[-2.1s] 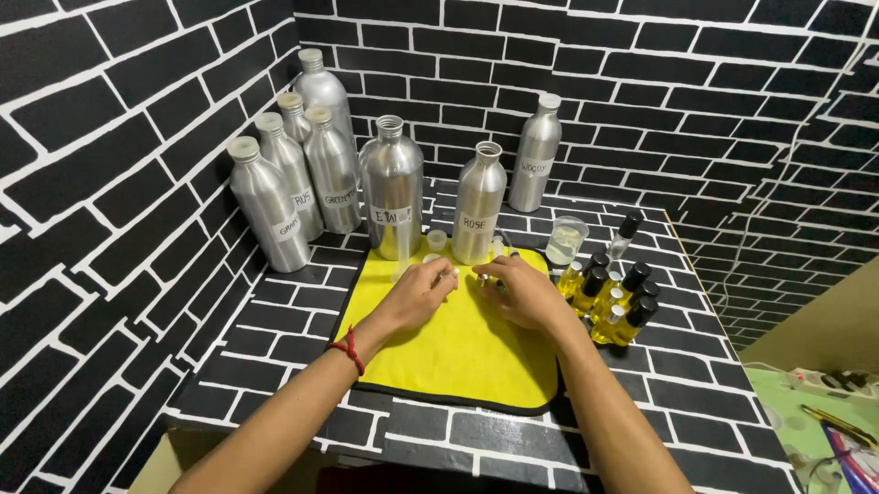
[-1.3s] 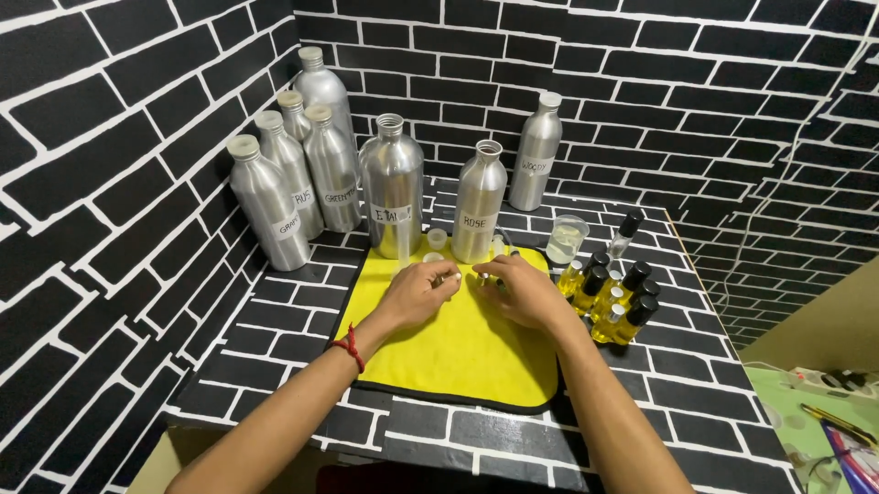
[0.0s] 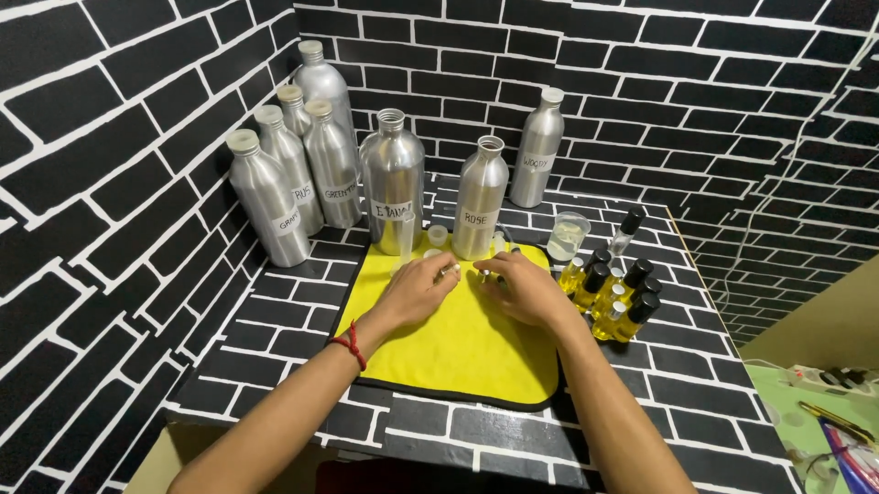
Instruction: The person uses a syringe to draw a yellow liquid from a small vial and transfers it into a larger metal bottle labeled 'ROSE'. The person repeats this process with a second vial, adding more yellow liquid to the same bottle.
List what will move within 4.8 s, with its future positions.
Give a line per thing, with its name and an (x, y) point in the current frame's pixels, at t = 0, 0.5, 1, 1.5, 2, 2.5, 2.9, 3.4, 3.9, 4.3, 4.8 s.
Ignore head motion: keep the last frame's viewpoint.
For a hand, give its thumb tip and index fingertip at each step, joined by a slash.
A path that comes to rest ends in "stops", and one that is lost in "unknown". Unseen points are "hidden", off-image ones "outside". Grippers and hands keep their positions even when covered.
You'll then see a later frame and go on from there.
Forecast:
small white vial stopper: (457, 269) (459, 268) (458, 269) (460, 271) (463, 271) (476, 281) stops
left hand: (459, 275)/(456, 286) (464, 273)/(455, 287) (461, 271)/(448, 289) (465, 272)/(453, 287) (465, 275)/(463, 276) (462, 291)/(461, 280) (455, 280)/(466, 258) (460, 293)/(458, 247) (464, 298)/(461, 253) (463, 300)/(461, 254) (470, 287)/(462, 250)
right hand: (490, 286)/(476, 269) (490, 286)/(477, 268) (495, 277)/(484, 268) (496, 277)/(487, 271) (493, 276)/(486, 271) (493, 277)/(486, 272) (492, 276)/(482, 269) (480, 278)/(475, 273) (493, 274)/(487, 269) (519, 272)/(521, 255) (518, 270)/(529, 248)

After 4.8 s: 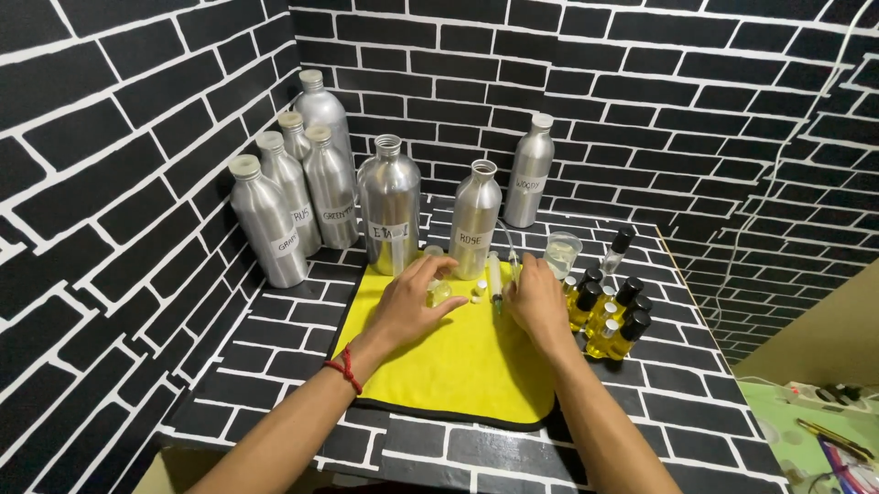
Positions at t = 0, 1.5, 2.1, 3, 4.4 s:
syringe with flexible tube: (515, 269) (517, 251) (514, 242) (500, 249) (494, 220)
left hand: (466, 305)/(458, 269) (390, 234)/(394, 231) (394, 244)/(402, 235) (414, 249)/(423, 230) (422, 256)/(436, 248)
right hand: (513, 287)/(523, 266) (511, 264)/(512, 239) (514, 262)/(507, 237) (501, 258)/(493, 232) (515, 204)/(531, 184)

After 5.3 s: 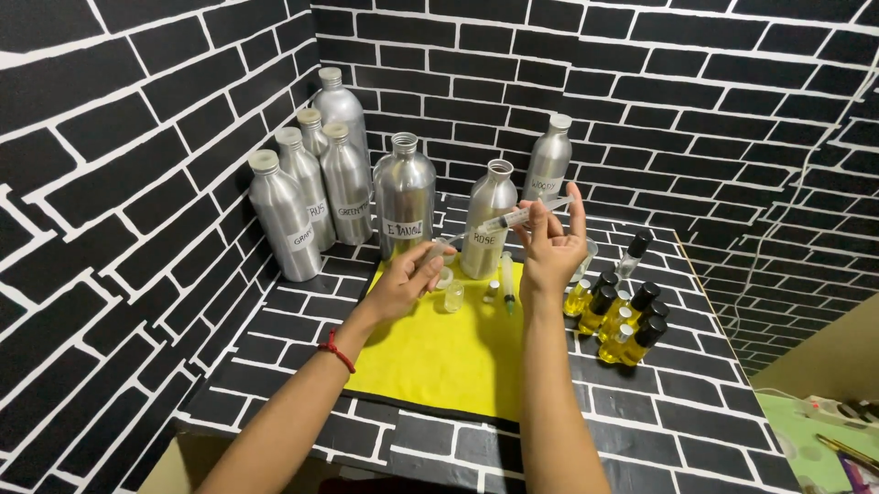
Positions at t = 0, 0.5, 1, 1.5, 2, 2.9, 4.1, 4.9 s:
syringe with flexible tube: (516, 217) (509, 222) (522, 219) (532, 218) (526, 220) (524, 223) (534, 219) (524, 225)
right hand: (535, 203)/(572, 184) (535, 206)/(545, 190) (543, 204)/(582, 184) (566, 204)/(591, 188) (546, 204)/(586, 178) (548, 205)/(571, 183) (555, 204)/(601, 181) (551, 206)/(569, 183)

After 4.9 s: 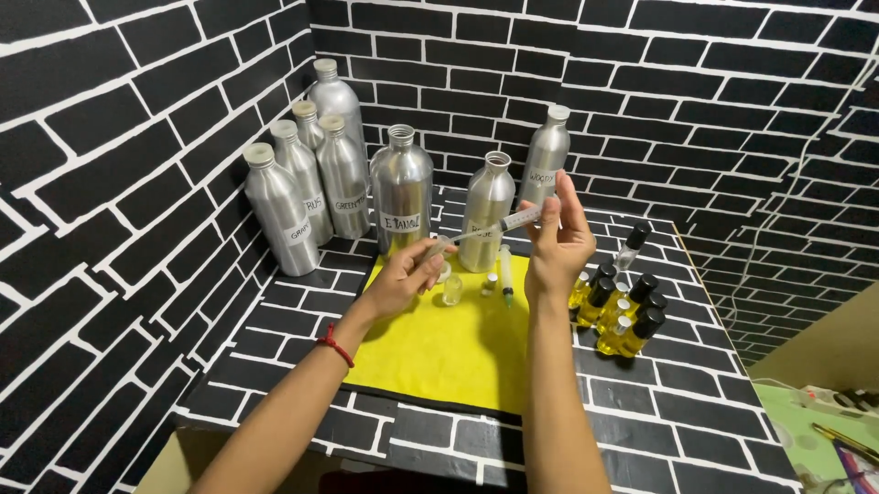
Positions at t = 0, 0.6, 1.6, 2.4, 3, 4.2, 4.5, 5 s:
clear plastic graduated cylinder: (423, 259) (422, 259) (423, 258) (416, 243) (388, 227) (410, 228) (416, 235) (403, 226)
syringe with flexible tube: (522, 218) (526, 216) (518, 217) (553, 210) (552, 218) (535, 223) (540, 220) (542, 214)
left hand: (439, 259)/(453, 253) (439, 257)/(454, 252) (441, 258)/(457, 251) (426, 243)/(429, 229) (393, 224)/(393, 212) (418, 231)/(413, 209) (428, 242)/(420, 218) (414, 234)/(398, 214)
right hand: (549, 198)/(567, 175) (558, 198)/(573, 182) (551, 198)/(560, 183) (590, 203)/(602, 188) (586, 211)/(590, 200) (564, 218)/(571, 200) stops

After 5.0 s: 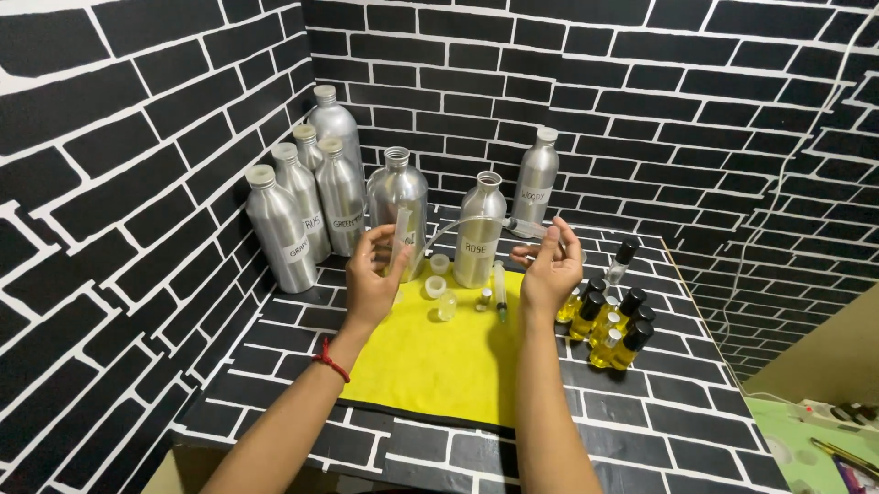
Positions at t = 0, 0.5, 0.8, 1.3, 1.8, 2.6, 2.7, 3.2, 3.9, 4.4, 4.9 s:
clear plastic graduated cylinder: (398, 242) (407, 249) (407, 262) stops
syringe with flexible tube: (532, 229) (536, 227) (530, 229) (582, 209) (621, 204) (543, 190) (539, 187) (529, 182) (536, 183) (541, 185) (544, 185)
left hand: (409, 249)/(394, 230) (416, 257)/(402, 232) (417, 265)/(408, 248) stops
right hand: (557, 229)/(558, 220) (559, 229)/(559, 219) (560, 225)/(561, 211) (617, 225)/(626, 205) (646, 231)/(664, 212) (572, 197)/(591, 171) (564, 190)/(583, 164) (560, 176)/(561, 160) (563, 176)/(588, 155) (582, 174)/(577, 156) (577, 175)/(591, 154)

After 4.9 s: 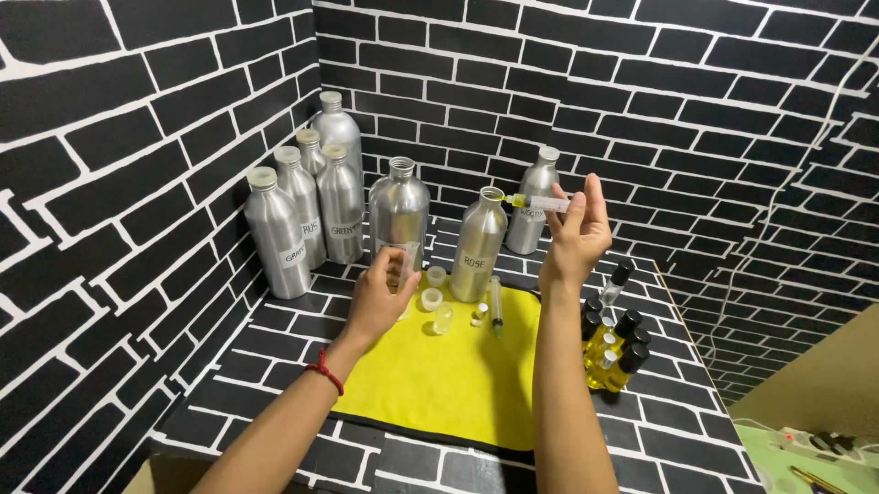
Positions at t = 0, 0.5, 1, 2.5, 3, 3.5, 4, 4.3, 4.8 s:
clear plastic graduated cylinder: (407, 274) (407, 276) (406, 275) (405, 275) (404, 275) (395, 245) (378, 209) (383, 170) (386, 159)
left hand: (419, 275)/(409, 262) (419, 276)/(409, 262) (419, 274)/(409, 261) (418, 274)/(408, 261) (419, 273)/(409, 259) (409, 250)/(392, 230) (389, 215)/(377, 201) (383, 178)/(379, 163) (372, 168)/(384, 154)
right hand: (581, 195)/(595, 176) (586, 197)/(598, 178) (591, 196)/(599, 185) (581, 202)/(619, 199) (595, 200)/(637, 202) (597, 221)/(643, 224) (593, 226)/(637, 226) stops

